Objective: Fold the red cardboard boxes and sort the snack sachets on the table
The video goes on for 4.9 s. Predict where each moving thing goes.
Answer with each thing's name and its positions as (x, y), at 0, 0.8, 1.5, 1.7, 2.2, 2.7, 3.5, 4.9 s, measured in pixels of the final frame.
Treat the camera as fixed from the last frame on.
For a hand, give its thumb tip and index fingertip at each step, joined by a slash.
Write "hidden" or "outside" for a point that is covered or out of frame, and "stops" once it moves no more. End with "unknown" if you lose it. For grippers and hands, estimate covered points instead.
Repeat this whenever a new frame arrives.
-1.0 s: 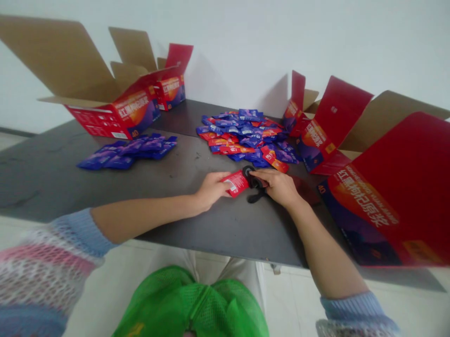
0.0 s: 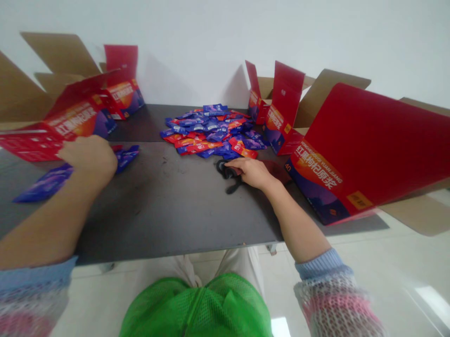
red snack sachet: (138, 151) (106, 158) stops
red snack sachet: (195, 148) (199, 147) (197, 145) (205, 166) (199, 173) (210, 179) (207, 178) (209, 174)
maroon cloth with black trim: (250, 173) (250, 174) (250, 169) (241, 159) (237, 178) (254, 183) (250, 182) (256, 179)
left hand: (118, 142)/(109, 138) (186, 154)/(190, 146) (185, 150)/(186, 159) (195, 170)/(185, 177) (197, 181)/(194, 179) (198, 178)/(193, 176) (198, 171)/(195, 182) (196, 182)/(200, 180)
right hand: (240, 170)/(224, 165) (240, 172)/(224, 166) (237, 164)/(224, 154) (239, 156)/(233, 145) (217, 181)/(202, 187) (245, 171)/(231, 176) (231, 176)/(223, 172) (245, 167)/(231, 164)

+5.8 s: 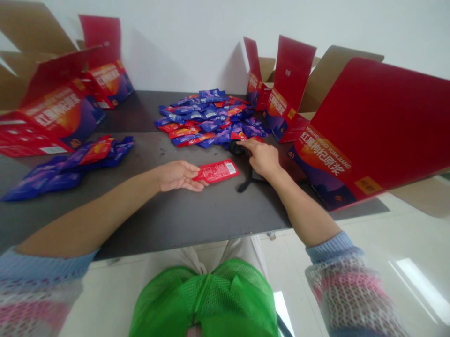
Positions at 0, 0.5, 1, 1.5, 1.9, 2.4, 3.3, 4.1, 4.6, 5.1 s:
red snack sachet: (217, 171) (202, 178) (214, 172) (213, 174) (212, 177) (198, 178) (216, 173) (213, 171) stops
maroon cloth with black trim: (259, 166) (247, 172) (259, 176) (242, 169) (252, 175) (244, 176) (258, 171) (263, 180) (254, 177) (259, 173)
right hand: (251, 154)/(236, 145) (229, 179)/(207, 168) (247, 168)/(228, 168) (215, 185)/(203, 174) (227, 169)/(220, 163) (213, 179)/(204, 170) (249, 158)/(229, 156) (245, 168)/(231, 166) (233, 159)/(218, 154) (228, 164)/(214, 157)

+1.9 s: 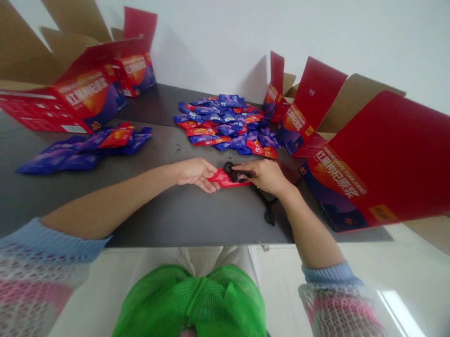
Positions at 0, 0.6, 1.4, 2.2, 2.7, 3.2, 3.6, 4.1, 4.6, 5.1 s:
red snack sachet: (225, 179) (212, 178) (229, 176) (226, 174) (228, 175) (225, 176) (230, 173) (226, 168) (231, 174) (222, 176)
maroon cloth with black trim: (264, 183) (260, 184) (272, 181) (275, 190) (268, 186) (271, 182) (284, 176) (264, 185) (282, 181) (274, 183)
right hand: (241, 174)/(234, 167) (228, 182)/(220, 171) (264, 167)/(246, 161) (258, 175)/(244, 171) (250, 165)/(236, 158) (242, 169)/(229, 160) (263, 157)/(257, 148) (235, 182)/(213, 176) (258, 167)/(246, 161) (239, 174)/(235, 152)

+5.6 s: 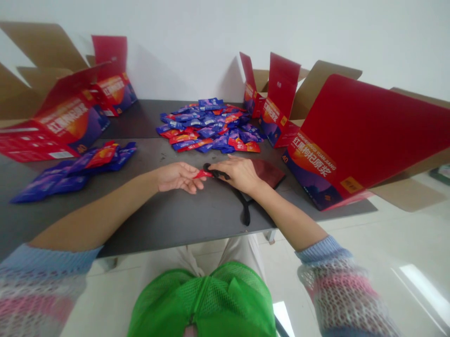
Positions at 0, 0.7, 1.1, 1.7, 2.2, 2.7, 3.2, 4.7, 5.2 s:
red snack sachet: (203, 174) (214, 159) (208, 169) (207, 175) (207, 181) (208, 180) (209, 162) (210, 177) (204, 188)
maroon cloth with black trim: (255, 177) (251, 173) (244, 153) (246, 181) (257, 175) (243, 177) (245, 173) (265, 173) (250, 178)
left hand: (200, 176)/(204, 179) (219, 176)/(219, 179) (210, 180)/(205, 185) unknown
right hand: (217, 177)/(208, 167) (220, 153)/(220, 146) (257, 137)/(251, 121) (206, 186)/(205, 178) (223, 168)/(218, 168) (211, 173)/(203, 167) (217, 177)/(203, 173) (234, 161)/(224, 157) (215, 178)/(202, 175)

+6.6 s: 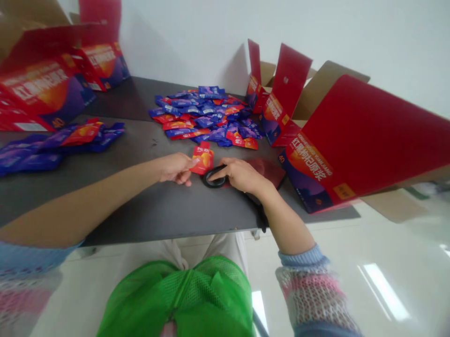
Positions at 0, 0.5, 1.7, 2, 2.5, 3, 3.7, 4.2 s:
red snack sachet: (202, 159) hidden (207, 166) (199, 178) (202, 172) (204, 172) (206, 166) (202, 168)
maroon cloth with black trim: (255, 175) (243, 169) (240, 174) (244, 173) (253, 169) (257, 169) (241, 175) (254, 171)
right hand: (222, 175)/(207, 179) (213, 167)/(194, 162) (198, 177)/(194, 163) (200, 171)/(197, 164) (213, 155)/(215, 155) (223, 156)/(220, 150) (208, 187)/(196, 188) (224, 161)/(217, 159)

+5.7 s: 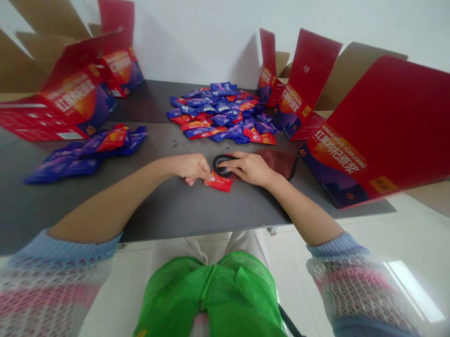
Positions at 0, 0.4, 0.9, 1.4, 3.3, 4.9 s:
red snack sachet: (220, 180) (222, 173) (224, 173) (222, 175) (211, 160) (92, 140)
maroon cloth with black trim: (267, 167) (286, 171) (262, 170) (275, 170) (284, 172) (283, 169)
left hand: (214, 182)/(204, 185) (213, 180)/(203, 184) (212, 181)/(203, 185) (215, 181)/(204, 184) (198, 162)/(194, 167) (188, 132)/(185, 127)
right hand: (228, 168)/(219, 164) (250, 153)/(245, 147) (224, 177)/(214, 174) (234, 161)/(229, 155) (248, 158)/(248, 154) (249, 159)/(248, 156)

